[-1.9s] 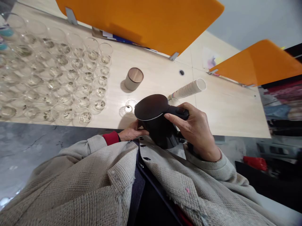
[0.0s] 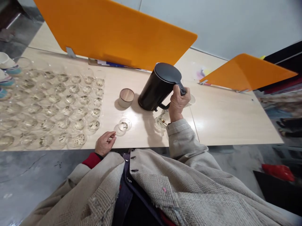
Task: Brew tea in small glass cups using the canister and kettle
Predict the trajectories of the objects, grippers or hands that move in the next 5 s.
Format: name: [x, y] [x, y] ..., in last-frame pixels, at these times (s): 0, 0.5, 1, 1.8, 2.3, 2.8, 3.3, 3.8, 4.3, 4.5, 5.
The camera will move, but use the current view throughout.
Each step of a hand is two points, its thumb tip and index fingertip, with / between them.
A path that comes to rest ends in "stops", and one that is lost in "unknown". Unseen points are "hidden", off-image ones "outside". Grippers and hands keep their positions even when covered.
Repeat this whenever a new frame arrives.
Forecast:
black electric kettle: [159, 87] hidden hidden [163, 79] stops
left hand: [115, 137]/[116, 133] [115, 137]/[117, 134] [115, 137]/[116, 133] [124, 130]/[119, 119] [114, 127]/[116, 118] [116, 126]/[117, 117] [116, 126]/[117, 118] [117, 126]/[118, 118] [116, 126]/[115, 118] stops

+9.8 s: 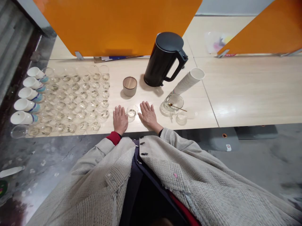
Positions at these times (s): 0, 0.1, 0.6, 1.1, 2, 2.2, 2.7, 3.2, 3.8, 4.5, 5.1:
small gold spoon: [176, 107] [176, 107] [176, 107] [176, 107] [176, 107] [177, 107] [172, 103] [135, 112] [136, 112] [136, 113] [136, 115]
right hand: [139, 113]/[140, 104] [139, 113]/[140, 104] [139, 113]/[140, 104] [139, 113]/[140, 104] [181, 116]/[186, 116] [182, 110]/[184, 108] [189, 108]/[183, 108] [141, 113]/[138, 114] stops

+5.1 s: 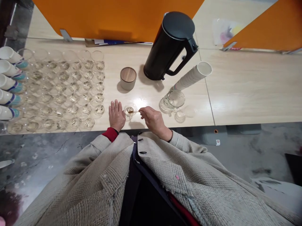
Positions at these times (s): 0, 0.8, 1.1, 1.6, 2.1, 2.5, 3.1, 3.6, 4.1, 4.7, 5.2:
small gold spoon: [134, 112] [133, 110] [133, 111] [132, 112] [133, 110] [135, 111] [135, 111] [181, 96] [174, 101] [174, 105] [174, 105]
right hand: [140, 112]/[136, 114] [140, 112]/[136, 113] [141, 113]/[137, 114] [141, 114]/[136, 114] [141, 113]/[136, 114] [144, 113]/[138, 114] [144, 111]/[140, 113] [194, 101]/[187, 101] [182, 102]/[178, 102] [140, 113]/[142, 103] [133, 115]/[138, 103]

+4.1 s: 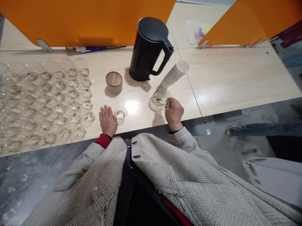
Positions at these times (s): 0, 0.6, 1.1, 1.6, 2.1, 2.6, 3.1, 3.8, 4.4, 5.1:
right hand: [168, 100]/[166, 101] [131, 116]/[131, 105] [125, 118]/[128, 106] unknown

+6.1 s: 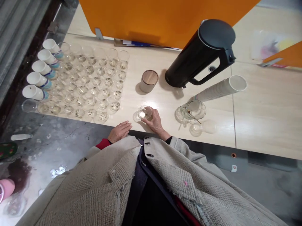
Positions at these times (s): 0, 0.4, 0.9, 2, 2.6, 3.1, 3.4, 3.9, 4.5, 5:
small clear cup with tea leaves: [144, 114] [129, 116] [116, 117] stops
left hand: [127, 131]/[133, 127] [118, 134]/[121, 130] [114, 136]/[117, 131] [122, 133]/[126, 129] [144, 116]/[147, 113] [141, 115]/[143, 110] [140, 114]/[140, 109] [139, 115]/[139, 110] [139, 114]/[138, 109] [154, 110]/[153, 100]
right hand: [140, 119]/[145, 107] [126, 122]/[129, 110] [114, 124]/[115, 112] [140, 124]/[139, 119] [164, 127]/[163, 124] [159, 117]/[159, 110] [158, 116]/[159, 109] [158, 118]/[159, 110] [157, 118]/[158, 109] [154, 116]/[158, 107]

